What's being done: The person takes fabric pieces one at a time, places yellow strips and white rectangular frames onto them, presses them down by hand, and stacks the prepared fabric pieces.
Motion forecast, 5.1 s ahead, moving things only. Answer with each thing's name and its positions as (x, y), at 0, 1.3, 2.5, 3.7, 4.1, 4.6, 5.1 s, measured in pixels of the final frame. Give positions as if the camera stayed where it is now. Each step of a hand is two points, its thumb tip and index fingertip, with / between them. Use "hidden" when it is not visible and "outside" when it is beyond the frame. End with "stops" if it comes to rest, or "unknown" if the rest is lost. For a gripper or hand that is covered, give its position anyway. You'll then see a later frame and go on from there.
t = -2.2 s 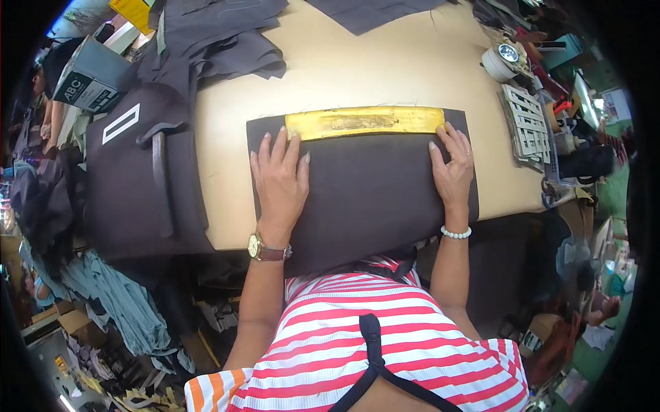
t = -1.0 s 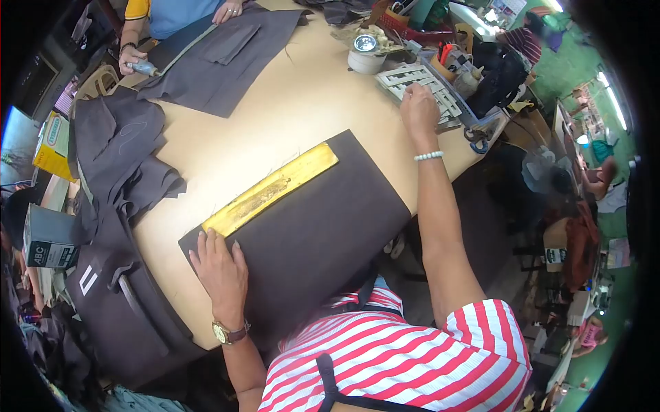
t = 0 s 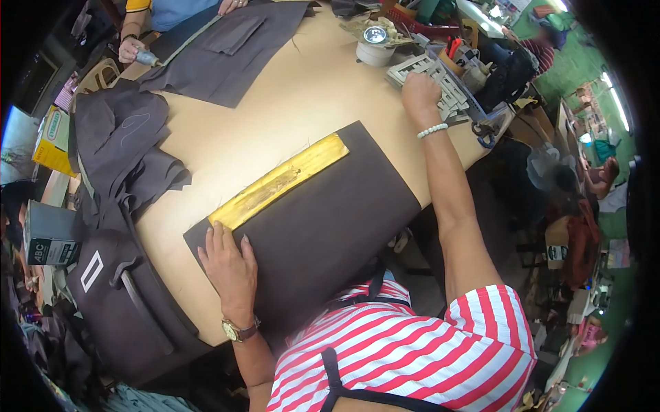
yellow strip template: (279, 181) (279, 181) (279, 181) (279, 181) (279, 181) (279, 181) (254, 126)
left hand: (242, 241)/(225, 226) (231, 226)/(228, 203) (249, 235)/(229, 197) (248, 256)/(260, 230) (245, 256)/(261, 232) (251, 266)/(256, 240) (252, 270)/(241, 250)
right hand: (410, 81)/(412, 84) (327, 178)/(326, 159) (325, 178)/(331, 163) (285, 243)/(287, 195) (282, 220)/(296, 181) (338, 204)/(344, 181) (276, 126)/(276, 108)

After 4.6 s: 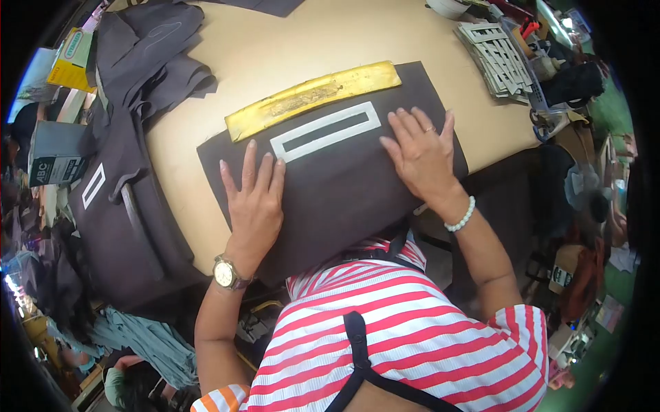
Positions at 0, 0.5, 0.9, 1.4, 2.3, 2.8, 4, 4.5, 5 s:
yellow strip template: (312, 96) (300, 40) (306, 35) stops
dark fabric piece: (334, 177) (334, 177) (335, 162) (151, 291) (131, 223) (128, 230) (123, 229) stops
white rectangular frame: (325, 132) (325, 132) (326, 138) (104, 294) (90, 187) stops
left hand: (266, 191)/(278, 163) (267, 197)/(259, 171) (252, 208)/(250, 182) (117, 355)/(98, 347) (85, 218)/(77, 207) (94, 176)/(82, 177) (104, 168)/(89, 176) (105, 179)/(90, 174) (78, 183)/(66, 185)
right hand: (382, 141)/(393, 118) (327, 44)/(330, 27) (430, 120)/(440, 119) (137, 212)/(134, 172) (127, 146)/(135, 117) (134, 146)/(141, 116) (136, 182)/(124, 153) (457, 164)/(478, 149) (483, 184)/(485, 182)

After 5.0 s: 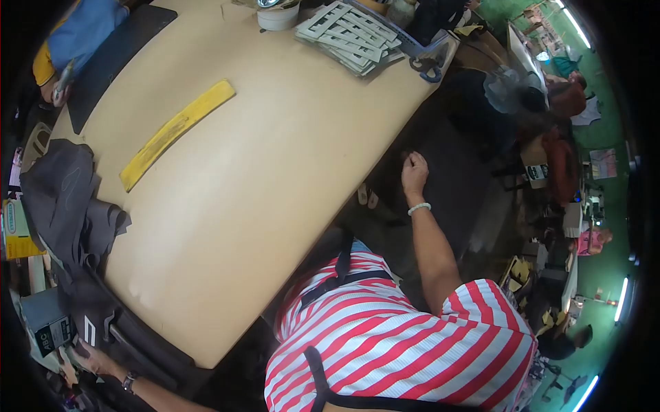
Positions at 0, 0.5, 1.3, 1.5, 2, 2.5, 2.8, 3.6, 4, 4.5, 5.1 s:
yellow strip template: (174, 130) (174, 130) (174, 130) (174, 130) (174, 130) (174, 130) (174, 130) (171, 136) (145, 215) (218, 220) (219, 222)
dark fabric piece: (454, 191) (430, 165) (259, 215) (257, 218) (242, 229) (254, 235) (242, 229) (256, 235) stops
left hand: (78, 339)/(69, 344) (164, 321)/(138, 299) (191, 286)/(164, 278) (198, 295)/(169, 288) (135, 281)/(105, 266) (213, 320)/(182, 311) (298, 286)/(265, 243) (304, 265)/(262, 229) (314, 259)/(273, 225) (228, 279)/(187, 270) (215, 285)/(177, 281)
right hand: (403, 155)/(406, 152) (472, 113)/(457, 103) (260, 195)/(265, 151) (285, 187)/(301, 145) (273, 80)/(276, 56) (325, 158)/(314, 143) (318, 160)/(314, 141) (162, 142)/(169, 125) (133, 195)/(144, 179) (273, 168)/(272, 139) (294, 163)/(290, 132)

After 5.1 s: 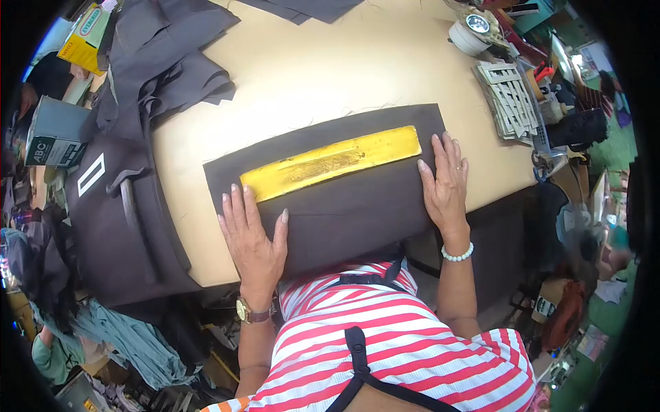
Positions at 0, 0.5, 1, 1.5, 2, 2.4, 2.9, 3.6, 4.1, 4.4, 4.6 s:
yellow strip template: (331, 163) (328, 147) (327, 139) (323, 139) (323, 140) (329, 138) (330, 138) (342, 134) stops
left hand: (279, 215)/(246, 186) (265, 203)/(246, 177) (263, 201)/(253, 177) (263, 199)/(251, 176) (262, 198)/(249, 176) (263, 200)/(252, 176) (261, 199)/(251, 178) (281, 177)/(271, 167) stops
right hand: (423, 165)/(438, 139) (424, 151)/(420, 135) (418, 150)/(415, 131) (417, 149)/(414, 128) (414, 150)/(412, 128) (415, 150)/(413, 130) (411, 147)/(413, 131) (461, 91)/(461, 89) (484, 72)/(495, 70) (504, 76)/(507, 70) (517, 85)/(524, 73)

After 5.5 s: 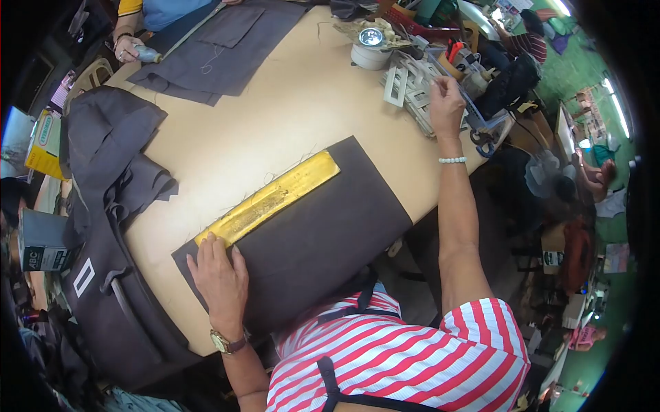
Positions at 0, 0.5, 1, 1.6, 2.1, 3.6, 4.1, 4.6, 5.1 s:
white rectangular frame: (421, 70) (425, 75) (414, 91) (348, 132) (266, 207) (270, 230) (270, 230) (271, 230) (273, 235)
left hand: (232, 249)/(220, 240) (416, 94)/(402, 78) (399, 86)/(400, 84) (307, 114)/(309, 106) (224, 204)/(227, 189) (234, 258)/(222, 215) (234, 259)/(222, 215) (235, 259)/(227, 222) (239, 278)/(244, 255)
right hand: (433, 82)/(435, 80) (433, 83)/(434, 83) (431, 91)/(431, 89) (445, 116)/(443, 88) (322, 204)/(315, 197) (316, 202)/(323, 177) (314, 203)/(323, 175) (314, 205)/(316, 184) (256, 257)/(246, 227)

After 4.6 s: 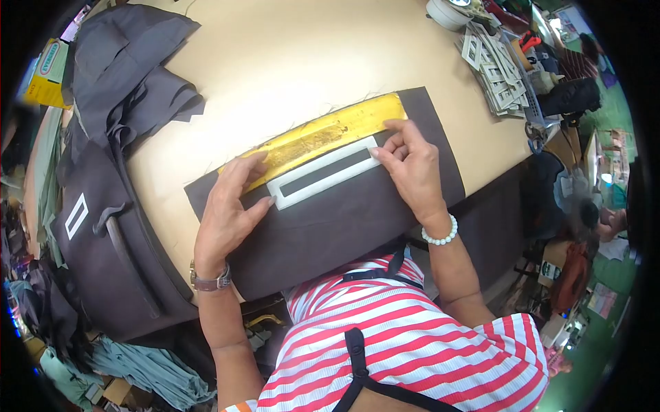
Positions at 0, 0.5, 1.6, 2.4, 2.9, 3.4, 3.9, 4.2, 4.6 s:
yellow strip template: (313, 138) (313, 138) (313, 138) (313, 138) (311, 133) (299, 72) stops
dark fabric piece: (328, 203) (328, 203) (328, 203) (328, 203) (328, 203) (328, 203) (329, 167) (319, 179) (146, 304)
white rectangular frame: (325, 172) (329, 180) (329, 180) (329, 180) (329, 180) (329, 180) (329, 180) (285, 202) (84, 335)
left hand: (268, 202)/(267, 154) (269, 226)/(280, 198) (254, 226)/(279, 197) (271, 234)/(277, 204) (277, 237)/(268, 214) (306, 219)/(284, 186) (227, 243)/(189, 240) (205, 279)/(192, 270) (89, 377)/(84, 370)
right hand: (376, 152)/(383, 129) (301, 204)/(299, 164) (366, 166)/(383, 131) (371, 190)/(369, 170) (363, 145)/(361, 126) (283, 232)/(282, 174) (436, 117)/(452, 113) (413, 112)/(416, 112) (94, 252)/(82, 253)

